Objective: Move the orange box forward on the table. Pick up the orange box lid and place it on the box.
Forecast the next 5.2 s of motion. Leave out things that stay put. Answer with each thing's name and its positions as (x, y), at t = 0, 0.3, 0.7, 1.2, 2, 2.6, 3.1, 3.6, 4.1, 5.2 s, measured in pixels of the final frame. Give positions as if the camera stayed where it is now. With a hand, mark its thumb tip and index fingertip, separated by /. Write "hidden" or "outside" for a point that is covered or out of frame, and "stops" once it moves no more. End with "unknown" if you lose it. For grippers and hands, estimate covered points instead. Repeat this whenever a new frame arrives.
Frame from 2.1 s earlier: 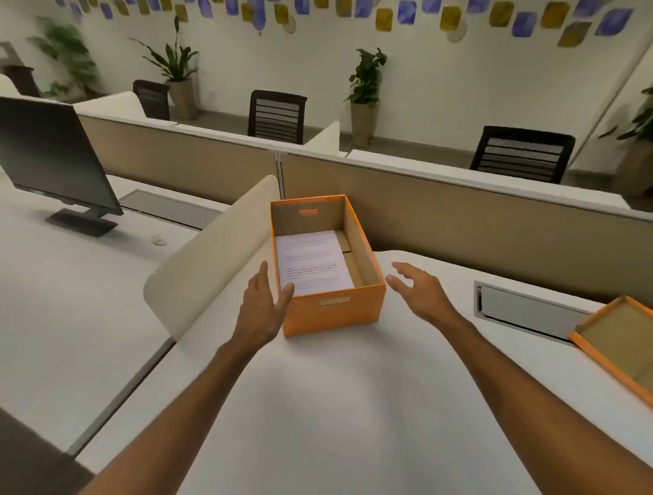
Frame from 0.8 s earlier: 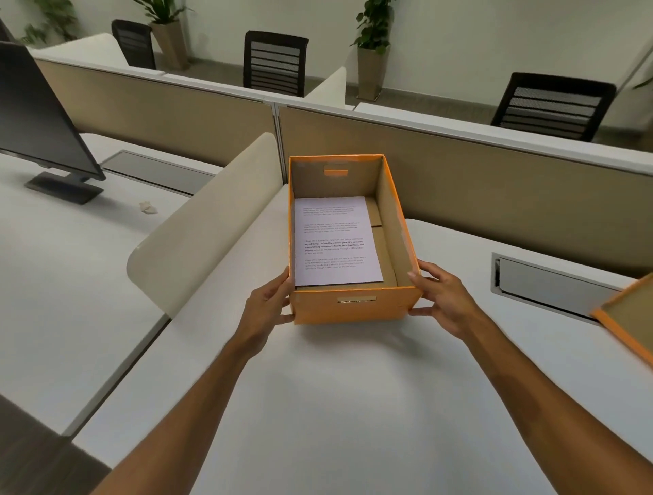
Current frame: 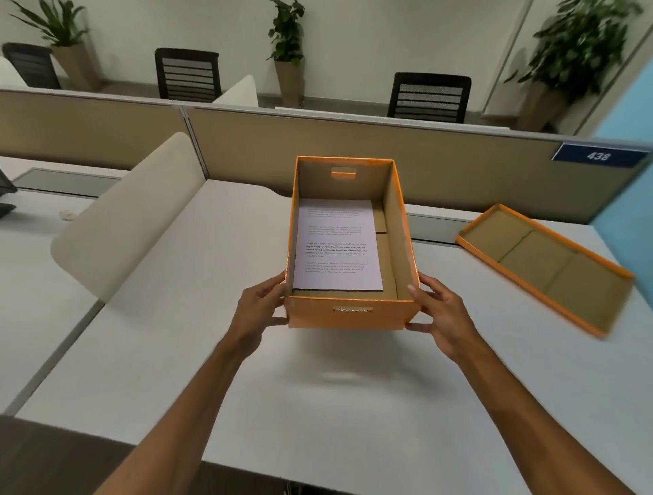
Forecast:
orange cardboard box: (350, 245) (390, 291) (406, 326) (399, 337) (372, 330) stops
orange box lid: (546, 267) (546, 267) (546, 267) (546, 267) (546, 267) (546, 267) (546, 267) (546, 258) (557, 247) (627, 223)
left hand: (288, 279)/(297, 268) (332, 333)/(344, 321) (349, 371)/(356, 358) (340, 394)/(341, 376) (528, 418)/(512, 365) (619, 351)/(586, 320) (588, 311)/(551, 301) (564, 294)/(565, 291) (585, 277)/(569, 271) (585, 250)/(543, 245)
right hand: (410, 287)/(413, 272) (467, 352)/(466, 331) (499, 411)/(495, 382) (486, 429)/(487, 401) (580, 428)/(575, 410) outside/(646, 353) (620, 323)/(621, 317) (613, 313)/(616, 313) (627, 297)/(640, 285) outside

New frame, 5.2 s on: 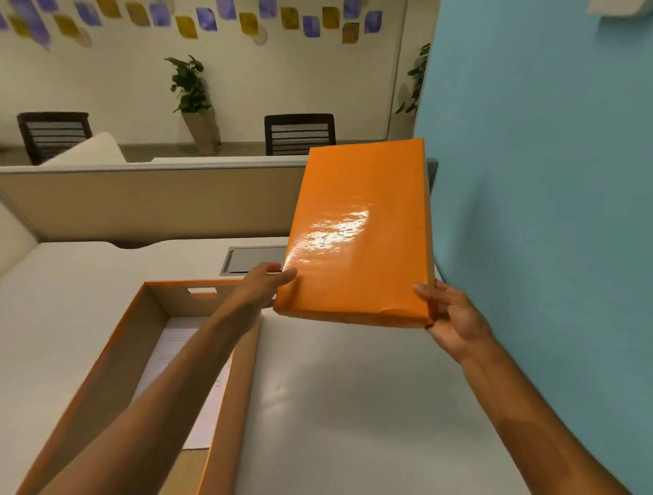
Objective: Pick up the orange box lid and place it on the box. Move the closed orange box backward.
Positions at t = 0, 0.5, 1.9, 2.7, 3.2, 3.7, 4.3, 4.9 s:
orange cardboard box: (163, 398) (163, 398) (163, 398) (163, 398) (163, 398) (163, 398) (182, 429) (165, 424)
orange box lid: (359, 235) (251, 270) (156, 380) (161, 381) (180, 381) (179, 384) (156, 386) (136, 384)
left hand: (294, 269)/(282, 267) (164, 305)/(168, 298) (46, 439)/(61, 428) (76, 401)/(83, 369) (110, 316)/(116, 321) (115, 317)/(120, 323) (67, 395)/(80, 379) (43, 407)/(58, 384)
right hand: (413, 288)/(409, 274) (300, 317)/(314, 300) (193, 438)/(217, 413) (191, 405)/(231, 368) (217, 316)/(240, 297) (222, 316)/(244, 297) (210, 396)/(234, 373) (175, 416)/(214, 371)

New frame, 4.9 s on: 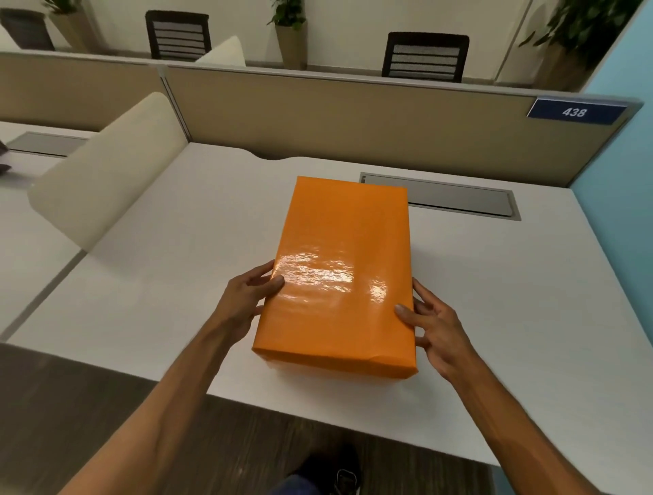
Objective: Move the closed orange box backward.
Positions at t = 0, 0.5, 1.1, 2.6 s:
orange cardboard box: (339, 314) (292, 287) (208, 234) (169, 177)
orange box lid: (343, 274) (286, 242) (197, 185) (176, 145)
left hand: (282, 274)/(277, 260) (225, 241)/(226, 230) (149, 183)/(155, 176) (145, 144)/(140, 137)
right hand: (396, 306)/(408, 278) (336, 268)/(354, 245) (230, 205)/(258, 194) (211, 158)/(227, 158)

